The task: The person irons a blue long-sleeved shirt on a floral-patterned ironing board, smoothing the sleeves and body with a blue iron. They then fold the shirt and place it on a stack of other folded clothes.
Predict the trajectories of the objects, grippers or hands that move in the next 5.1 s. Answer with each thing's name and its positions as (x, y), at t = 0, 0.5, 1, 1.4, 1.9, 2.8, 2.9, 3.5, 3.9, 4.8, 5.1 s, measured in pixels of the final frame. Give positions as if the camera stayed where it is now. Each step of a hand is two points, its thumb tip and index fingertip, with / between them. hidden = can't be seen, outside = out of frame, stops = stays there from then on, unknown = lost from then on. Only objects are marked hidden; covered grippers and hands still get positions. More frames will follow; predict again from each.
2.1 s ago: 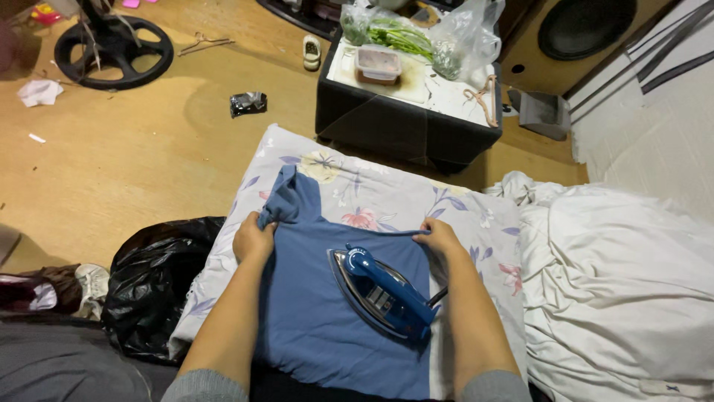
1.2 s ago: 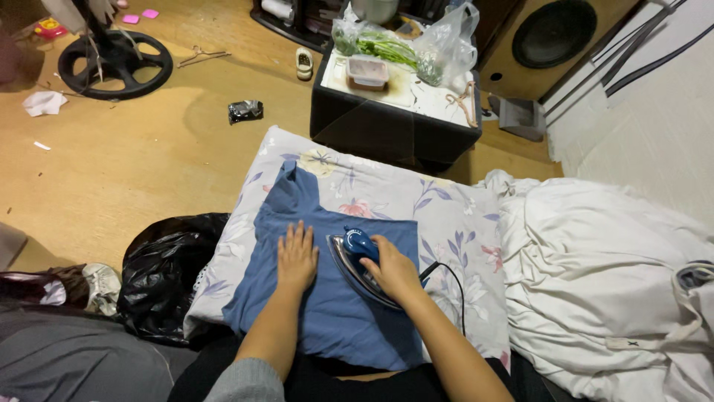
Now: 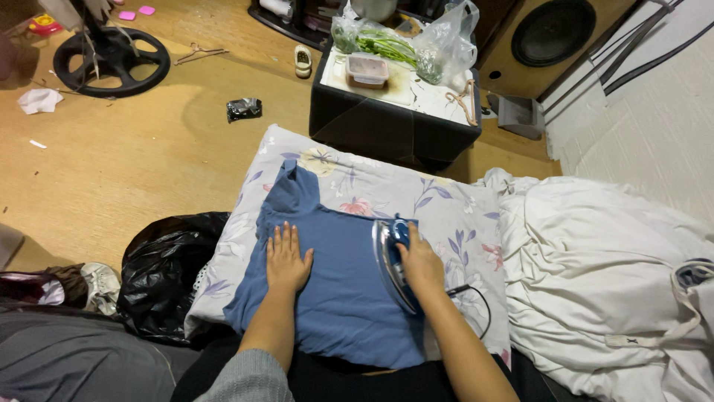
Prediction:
blue steam iron: (397, 262) (415, 262) (414, 259) (417, 264) (386, 260) (330, 247) (330, 244) (298, 244) (294, 238) (296, 247) (308, 245)
blue long-sleeved shirt: (332, 285) (332, 285) (332, 285) (332, 285) (332, 285) (323, 282) (321, 283) stops
left hand: (311, 249)/(292, 225) (310, 249)/(291, 225) (310, 249)/(292, 224) (310, 248)/(294, 224) (299, 243)/(294, 222) (261, 223)/(245, 224) (258, 221)/(247, 222) (249, 219)/(245, 219) stops
right hand: (398, 244)/(412, 222) (417, 238)/(436, 221) (417, 235)/(437, 218) (416, 242)/(435, 219) (372, 248)/(381, 216) (317, 240)/(319, 209) (317, 229)/(328, 200) (284, 239)/(284, 207) (279, 233)/(282, 201) (279, 245)/(280, 211) (293, 237)/(300, 205)

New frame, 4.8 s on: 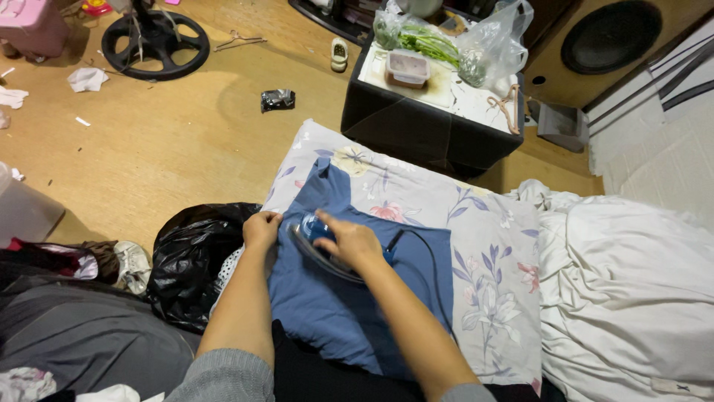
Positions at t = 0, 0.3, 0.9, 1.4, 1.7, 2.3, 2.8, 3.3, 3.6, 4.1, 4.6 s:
blue steam iron: (329, 248) (341, 247) (401, 264) (447, 275) (446, 289) (448, 273) (402, 264) (341, 252) (329, 249) stops
right hand: (314, 245)/(317, 210) (328, 238)/(337, 205) (392, 264)/(390, 229) (444, 257)/(459, 230) (442, 284)/(445, 250) (445, 254)/(460, 229) (391, 254)/(398, 222) (328, 246)/(332, 214) (310, 246)/(312, 212) (312, 247)/(314, 212) (313, 242)/(320, 209)

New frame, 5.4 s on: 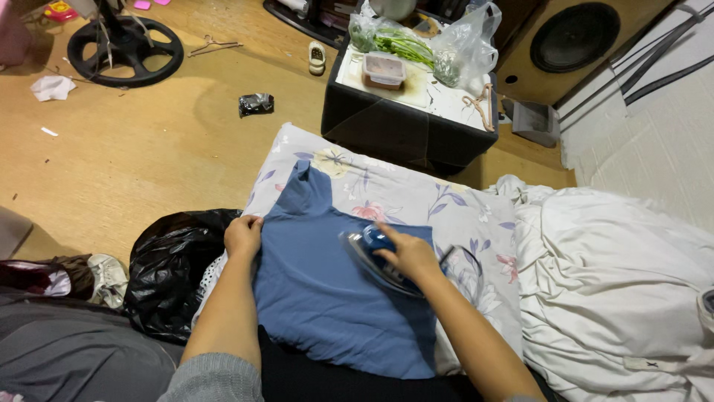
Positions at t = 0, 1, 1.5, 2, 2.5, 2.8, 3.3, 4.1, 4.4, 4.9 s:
blue steam iron: (385, 260) (440, 277) (425, 274) (400, 265) (360, 264) (341, 255) (328, 252) (313, 249) (313, 264) (381, 261)
right hand: (375, 253)/(377, 221) (432, 262)/(443, 232) (416, 258)/(428, 231) (387, 250)/(399, 221) (346, 261)/(348, 227) (327, 244)/(338, 213) (315, 239)/(328, 209) (298, 243)/(305, 210) (306, 268)/(296, 235) (375, 256)/(375, 223)

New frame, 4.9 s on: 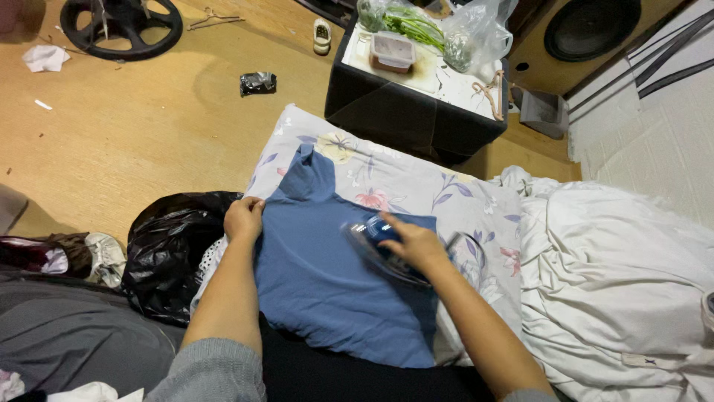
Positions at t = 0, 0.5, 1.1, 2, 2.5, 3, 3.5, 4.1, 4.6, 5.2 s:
blue steam iron: (387, 250) (454, 265) (522, 226) (511, 255) stops
blue long-sleeved shirt: (338, 272) (344, 270) (341, 272) (355, 260) (357, 262) (364, 248) (344, 225) (360, 245) (374, 201) (354, 230)
left hand: (261, 202)/(259, 203) (265, 203)/(261, 203) (272, 211)/(258, 205) (297, 283)/(265, 281) (313, 268)/(308, 254) (334, 259)/(332, 256) (309, 197)/(277, 194) (341, 204)/(341, 199) (325, 179)/(300, 148) (290, 272)/(290, 268)
right hand: (380, 245)/(381, 211) (450, 248)/(467, 225) (511, 234)/(534, 230) (493, 265)/(519, 270) (402, 304)/(418, 308) (439, 245)/(459, 239) (397, 243)/(428, 220) (410, 247)/(405, 238) (450, 209)/(484, 200) (399, 285)/(409, 294)

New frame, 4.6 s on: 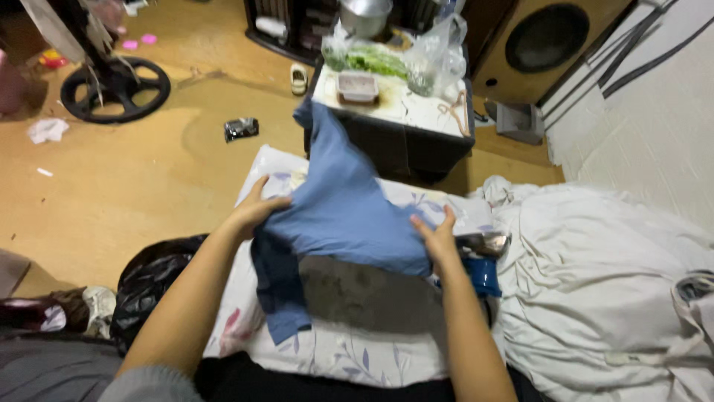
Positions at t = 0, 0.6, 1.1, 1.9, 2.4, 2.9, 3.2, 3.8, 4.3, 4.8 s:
blue long-sleeved shirt: (340, 221) (330, 251) (333, 243) (327, 259) (326, 265) (323, 254) (317, 255) (319, 246) (321, 250) (324, 244)
left hand: (290, 205)/(266, 179) (269, 299)/(271, 295) (250, 289)/(244, 278) (207, 332)/(181, 345) (243, 266)/(230, 260) (248, 235)/(241, 241) (230, 226)/(224, 231) (230, 232)/(222, 235) (236, 244)/(220, 239) (234, 261)/(221, 262)
right hand: (413, 221)/(448, 208) (379, 300)/(392, 308) (418, 264)/(430, 258) (400, 303)/(413, 296) (396, 246)/(408, 233) (396, 197)/(400, 196) (386, 196)/(396, 197) (402, 189)/(415, 189) (380, 278)/(396, 255) (391, 308)/(412, 285)

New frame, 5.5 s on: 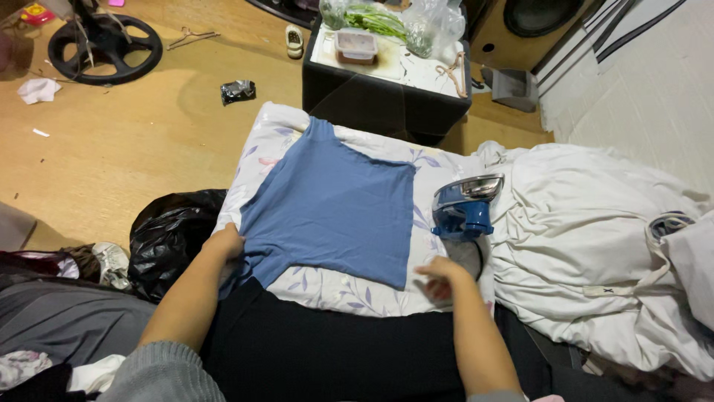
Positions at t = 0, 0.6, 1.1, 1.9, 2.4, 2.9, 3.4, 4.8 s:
blue steam iron: (465, 207) (467, 191) (438, 177) (361, 234) (348, 237) (333, 239) (301, 230) (279, 226)
blue long-sleeved shirt: (328, 214) (331, 211) (329, 214) (325, 207) (325, 207) (324, 209) (321, 205) (318, 199)
left hand: (246, 238)/(230, 228) (252, 211)/(232, 208) (248, 210)/(228, 211) (233, 200)/(221, 203) (238, 203)/(225, 204) (236, 205)/(227, 206) (237, 208)/(228, 208) (229, 206)/(225, 209)
right hand: (415, 272)/(430, 285) (455, 210)/(458, 210) (440, 188)/(454, 184) (355, 239)/(359, 221) (343, 242)/(349, 223) (332, 243)/(335, 224) (291, 232)/(306, 218) (278, 230)/(289, 212)

